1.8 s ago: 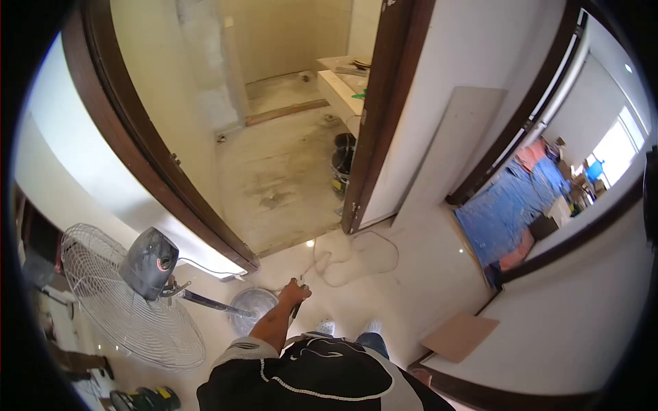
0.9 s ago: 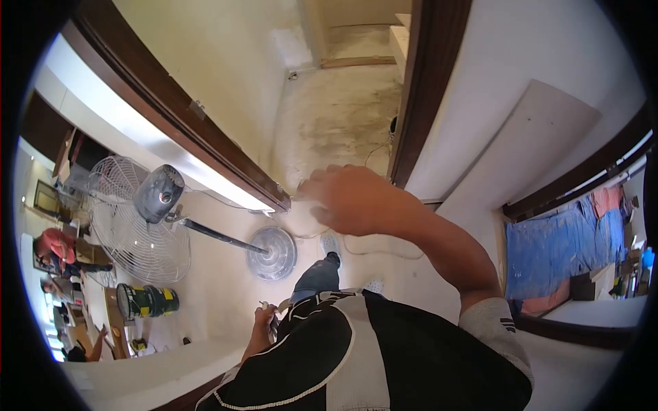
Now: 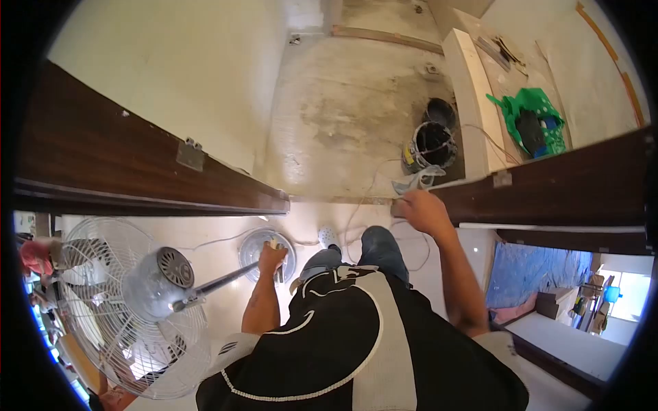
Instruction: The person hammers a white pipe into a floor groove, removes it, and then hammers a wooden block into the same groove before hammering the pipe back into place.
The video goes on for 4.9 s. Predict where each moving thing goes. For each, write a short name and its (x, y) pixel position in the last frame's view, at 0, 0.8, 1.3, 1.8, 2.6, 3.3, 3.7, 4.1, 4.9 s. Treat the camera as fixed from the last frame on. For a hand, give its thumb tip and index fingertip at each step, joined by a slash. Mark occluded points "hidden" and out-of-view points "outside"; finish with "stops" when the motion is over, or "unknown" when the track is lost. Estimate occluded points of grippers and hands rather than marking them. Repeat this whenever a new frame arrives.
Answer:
claw hammer with pale handle: (280, 267) (280, 178) (312, 54) outside (420, 18) (426, 52) (422, 50) (413, 53) (414, 46)
white pipe-handled chipping tool: (273, 247) (277, 159) (311, 42) outside outside (366, 13) (398, 28) (405, 38) (405, 42)
left hand: (286, 250)/(270, 244) (288, 160)/(275, 164) (319, 45)/(310, 42) outside outside/(349, 2) (369, 12)/(364, 15) (398, 27)/(395, 29) (404, 38)/(401, 39) (406, 44)/(403, 46)
right hand: (404, 205)/(407, 204) (405, 126)/(405, 130) (387, 48)/(385, 52) outside (420, 18)/(422, 22) (424, 50)/(427, 57) (420, 48)/(420, 53) (411, 51)/(409, 54) (415, 46)/(411, 48)

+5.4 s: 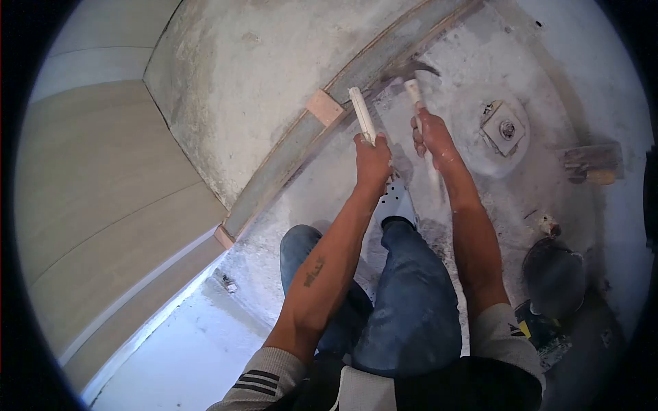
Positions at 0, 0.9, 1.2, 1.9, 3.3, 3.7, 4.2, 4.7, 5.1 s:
claw hammer with pale handle: (417, 103) (408, 104) (404, 106) (404, 109) (417, 138) (399, 124) (412, 119) (409, 127) (406, 121)
white pipe-handled chipping tool: (363, 117) (365, 122) (364, 122) (365, 123) (366, 128) (361, 131) (361, 133) (361, 130) (365, 126)
left hand: (382, 134)/(373, 137) (389, 134)/(387, 149) (388, 137)/(386, 153) (388, 139)/(391, 155) (388, 147)/(386, 162) (383, 153)/(379, 168) (380, 156)/(378, 169) (386, 151)/(386, 162) (391, 139)/(395, 149)
right hand: (417, 104)/(412, 126) (411, 113)/(408, 135) (410, 114)/(410, 136) (402, 120)/(412, 124) (413, 150)/(414, 158) (408, 128)/(406, 139) (404, 134)/(407, 145) (401, 139)/(406, 144) (398, 130)/(403, 135)

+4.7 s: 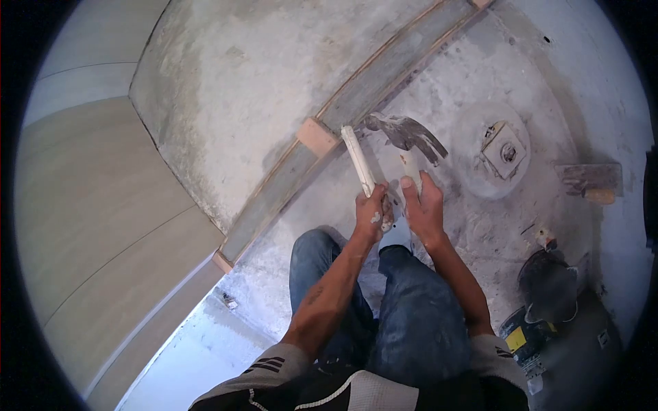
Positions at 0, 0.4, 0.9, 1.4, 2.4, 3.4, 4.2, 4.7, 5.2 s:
claw hammer with pale handle: (410, 164) (409, 161) (407, 152) (404, 155) (407, 161) (413, 145) (360, 95) (365, 93) (444, 179)
white pipe-handled chipping tool: (359, 161) (363, 155) (362, 155) (358, 158) (357, 165) (342, 130) (342, 121) (353, 143) (402, 180)
left hand: (385, 184)/(385, 195) (390, 169)/(394, 180) (388, 173)/(393, 183) (384, 179)/(386, 193) (374, 190)/(375, 198) (370, 138)/(374, 159) (364, 118)/(381, 130) (381, 157)/(385, 172) (396, 204)/(388, 194)
right hand: (403, 179)/(407, 181) (400, 174)/(404, 173) (398, 167)/(405, 158) (401, 169)/(406, 173) (402, 172)/(411, 173) (407, 159)/(402, 165) (361, 105)/(380, 109) (361, 107)/(370, 118) (440, 190)/(431, 205)

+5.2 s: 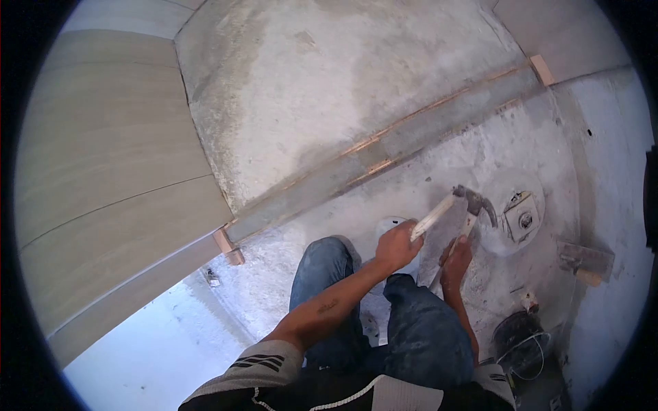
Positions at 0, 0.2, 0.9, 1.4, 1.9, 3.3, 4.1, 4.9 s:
claw hammer with pale handle: (467, 227) (465, 240) (469, 237) (471, 241) (462, 247) (465, 253) (460, 247) (455, 250)
white pipe-handled chipping tool: (432, 218) (438, 216) (426, 222) (426, 222) (426, 222) (434, 213) (426, 211) (342, 210)
small wooden block: (234, 256) (234, 256) (234, 256) (236, 258) (249, 259) (500, 270) (526, 253) (526, 253)
left hand: (422, 239)/(416, 227) (424, 239)/(420, 222) (263, 255)/(267, 260) (249, 257)/(231, 255) (252, 262)/(250, 265) (429, 246)/(421, 246) (415, 237)/(410, 222) (334, 249)/(324, 236)
right hand: (464, 238)/(450, 247) (459, 251)/(446, 261) (417, 242)/(411, 248) (456, 251)/(447, 257) (458, 253)/(447, 262) (491, 272)/(507, 271) (440, 256)/(454, 254) (442, 256)/(455, 249)

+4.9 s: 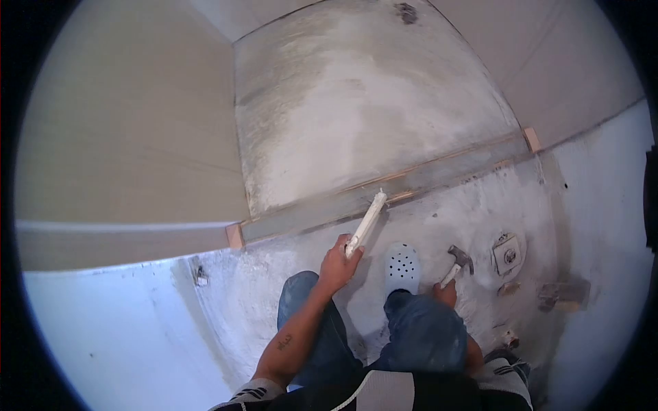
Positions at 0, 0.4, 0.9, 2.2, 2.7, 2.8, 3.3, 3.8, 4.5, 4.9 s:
claw hammer with pale handle: (450, 275) (459, 265) (454, 284) (437, 289) (276, 237) (266, 235) (264, 230) (268, 222) (265, 214) (244, 224)
white pipe-handled chipping tool: (366, 224) (333, 241) (276, 247) (267, 233) (256, 232) (257, 232) (258, 231) (258, 233) (262, 231) (264, 229)
left hand: (361, 249)/(352, 238) (323, 269)/(315, 261) (269, 280)/(264, 275) (263, 253)/(265, 254) (256, 247)/(259, 250) (257, 247)/(258, 249) (259, 245)/(260, 248) (259, 246)/(261, 249) (266, 244)/(264, 244) (269, 240)/(272, 241)
right hand: (437, 284)/(447, 280) (446, 292)/(451, 292) (448, 297)/(452, 294) (435, 294)/(438, 293) (286, 246)/(291, 242) (277, 243)/(284, 247) (271, 232)/(276, 240) (272, 227)/(276, 236) (269, 224)/(278, 223) (254, 236)/(262, 226)

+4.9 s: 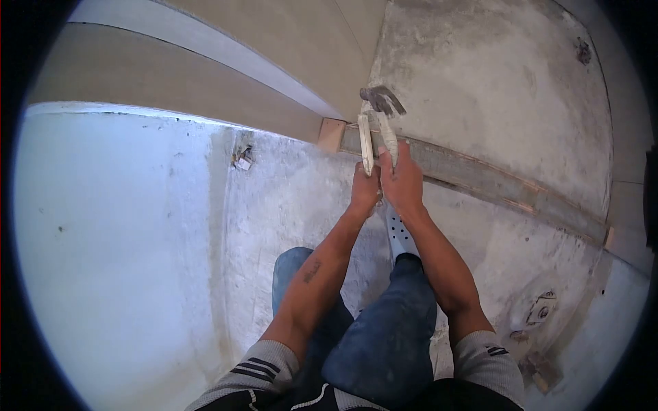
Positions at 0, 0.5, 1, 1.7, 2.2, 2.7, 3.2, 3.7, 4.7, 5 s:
claw hammer with pale handle: (389, 136) (392, 137) (401, 169) (389, 172) (390, 174) (396, 176) (391, 166) (376, 172) (384, 182) (385, 180)
white pipe-handled chipping tool: (366, 145) (367, 146) (360, 168) (347, 169) (351, 170) (347, 171) (347, 172) (347, 174) (347, 173) (355, 164)
left hand: (378, 164)/(376, 166) (379, 165)/(377, 170) (370, 186)/(370, 195) (353, 188)/(351, 202) (357, 188)/(355, 201) (353, 191)/(351, 203) (354, 192)/(348, 202) (349, 195)/(338, 199) (349, 195)/(337, 200) (360, 186)/(355, 198)
right hand: (382, 154)/(393, 147) (391, 147)/(402, 142) (396, 182)/(399, 181) (385, 185)/(388, 188) (385, 188)/(385, 193) (387, 178)/(382, 192) (382, 184)/(385, 181) (372, 189)/(378, 185) (378, 197)/(383, 197) (380, 194)/(381, 196)

